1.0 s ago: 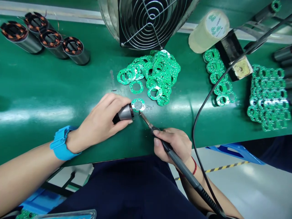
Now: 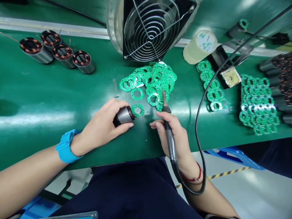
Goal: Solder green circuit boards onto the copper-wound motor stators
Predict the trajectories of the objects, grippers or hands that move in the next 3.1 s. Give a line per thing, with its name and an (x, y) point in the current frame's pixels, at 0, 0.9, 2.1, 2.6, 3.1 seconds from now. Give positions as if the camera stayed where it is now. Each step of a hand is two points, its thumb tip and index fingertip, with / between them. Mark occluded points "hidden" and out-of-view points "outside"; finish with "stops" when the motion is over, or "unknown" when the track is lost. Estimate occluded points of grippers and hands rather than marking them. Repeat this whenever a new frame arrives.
soldering iron: (169, 134) (136, 126) (172, 138) (137, 123) (138, 119)
green ring circuit board: (137, 110) (124, 116) (122, 116) (122, 115) (126, 113)
left hand: (130, 120)/(130, 108) (112, 116)/(115, 117) (115, 109)/(115, 113) (115, 107)/(115, 113) (117, 111)/(117, 114)
right hand: (155, 123)/(153, 113) (122, 122)/(114, 105) (144, 126)/(135, 120) (127, 123)/(116, 104) (123, 121)/(119, 103)

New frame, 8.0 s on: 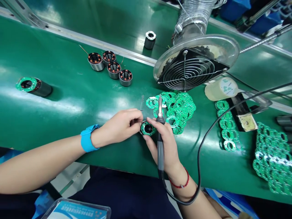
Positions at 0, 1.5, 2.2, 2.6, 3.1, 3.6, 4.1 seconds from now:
soldering iron: (161, 139) (176, 131) (163, 130) (158, 130) (186, 165) (182, 168) (176, 161)
copper-wound motor stator: (147, 129) outside hidden hidden hidden hidden hidden
green ring circuit board: (147, 128) outside hidden hidden hidden hidden hidden
copper-wound motor stator: (96, 61) (126, 111) (133, 123) (135, 126) (140, 123) stops
green ring circuit board: (172, 122) (171, 123) (155, 125) (151, 125) stops
left hand: (137, 122)/(137, 127) (125, 116)/(131, 109) (132, 128)/(140, 120) (134, 130)/(144, 124) (139, 126)/(149, 120) stops
right hand: (145, 133)/(145, 119) (170, 126)/(169, 120) (160, 130)/(153, 122) (151, 130)/(149, 118) (170, 152)/(172, 145) (166, 154)/(166, 148) (164, 149)/(166, 135)

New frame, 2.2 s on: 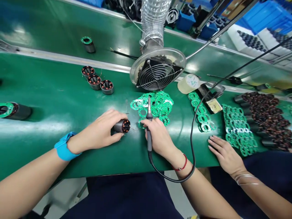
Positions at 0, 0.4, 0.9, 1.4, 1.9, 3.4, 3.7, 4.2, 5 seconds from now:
soldering iron: (150, 128) (146, 128) (171, 152) (169, 155) (163, 150) (144, 130) (141, 134) (142, 139) (162, 147)
copper-wound motor stator: (121, 126) (124, 129) (128, 125) (129, 124) (129, 124) (128, 129) stops
green ring circuit board: (142, 124) (138, 126) (139, 125) (139, 125) (139, 125) (132, 128) stops
left hand: (121, 131)/(127, 122) (123, 133)/(132, 126) (127, 128)/(135, 121) (127, 127)/(135, 120) (127, 127)/(135, 121) (129, 135)/(130, 125) (122, 125)/(123, 128) (125, 123)/(124, 126) (121, 124)/(120, 126)
right hand: (148, 128)/(140, 122) (140, 130)/(135, 119) (158, 144)/(158, 138) (155, 147)/(154, 142) (152, 143)/(151, 130) (135, 127)/(134, 114) (131, 132)/(127, 120) (134, 133)/(127, 125) (149, 142)/(143, 132)

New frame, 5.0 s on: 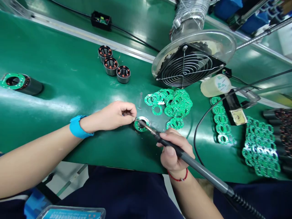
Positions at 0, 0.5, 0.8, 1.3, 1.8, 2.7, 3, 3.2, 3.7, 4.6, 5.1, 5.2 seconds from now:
soldering iron: (185, 157) (155, 133) (158, 131) (159, 134) (179, 148) (166, 137) (160, 130) (158, 130) (156, 141) (183, 158) (168, 134) (181, 134)
green ring circuit board: (142, 123) (143, 125) (146, 123) (145, 125) (145, 124) (145, 124) (147, 122) (147, 123) (145, 125) stops
left hand: (133, 118)/(132, 120) (131, 119)/(133, 119) (137, 121)/(137, 124) (140, 121)/(138, 123) (136, 120)/(135, 121) (136, 119)/(135, 121) (137, 126)/(137, 122) (136, 119)/(136, 124) (140, 122)/(138, 124) (135, 122)/(134, 125) (140, 127)/(148, 120) (141, 129)/(151, 124)
right hand: (166, 146)/(161, 134) (143, 131)/(141, 114) (143, 129)/(147, 113) (142, 132)/(146, 117) (165, 139)/(163, 124) (152, 132)/(155, 115) (146, 128)/(147, 110) (142, 128)/(147, 110) (146, 133)/(142, 123) (166, 147)/(162, 133) (154, 129)/(159, 113) (166, 128)/(174, 113)

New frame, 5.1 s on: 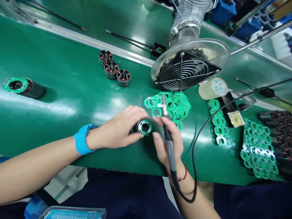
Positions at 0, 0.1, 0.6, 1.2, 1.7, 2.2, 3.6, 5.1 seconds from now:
soldering iron: (168, 137) (180, 137) (173, 134) (158, 126) (151, 131) (185, 150) (181, 173) (168, 129)
copper-wound motor stator: (143, 128) (144, 129) (25, 61) stops
green ring circuit board: (145, 127) (145, 126) (16, 55) stops
copper-wound motor stator: (124, 78) (124, 78) (124, 78) (131, 118) (129, 119) (135, 128) (142, 128) (139, 125)
green ring circuit board: (156, 113) (156, 113) (156, 113) (148, 122) (145, 127) (149, 126) (149, 126) (145, 125)
left hand: (141, 130)/(149, 123) (141, 131)/(151, 127) (113, 92)/(121, 74) (129, 124)/(136, 109) (129, 125)/(133, 111) (137, 133)/(145, 124) (140, 132)/(148, 125) (140, 131)/(144, 120)
right hand: (154, 132)/(159, 117) (166, 130)/(174, 116) (163, 126)/(163, 117) (151, 126)/(149, 113) (147, 131)/(142, 120) (168, 134)/(167, 123) (164, 156)/(162, 150) (151, 123)/(153, 112)

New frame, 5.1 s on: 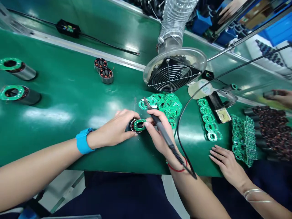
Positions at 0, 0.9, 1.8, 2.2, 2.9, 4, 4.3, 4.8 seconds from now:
soldering iron: (161, 127) (151, 136) (152, 132) (151, 129) (160, 139) (152, 128) (151, 132) (169, 145)
copper-wound motor stator: (134, 125) (135, 126) (136, 127) (138, 124) (137, 125) (141, 123) (138, 126) (138, 127)
left hand: (135, 131)/(138, 121) (132, 118)/(130, 121) (130, 117)/(129, 120) (130, 126)/(128, 126) (130, 120)/(130, 124) (131, 123)/(131, 126) (135, 121)/(135, 125) (129, 120)/(129, 125)
right hand: (145, 123)/(146, 112) (140, 131)/(137, 121) (142, 130)/(141, 116) (138, 129)/(140, 113) (148, 133)/(147, 120) (138, 128)/(141, 112) (136, 132)/(138, 117) (156, 138)/(153, 126)

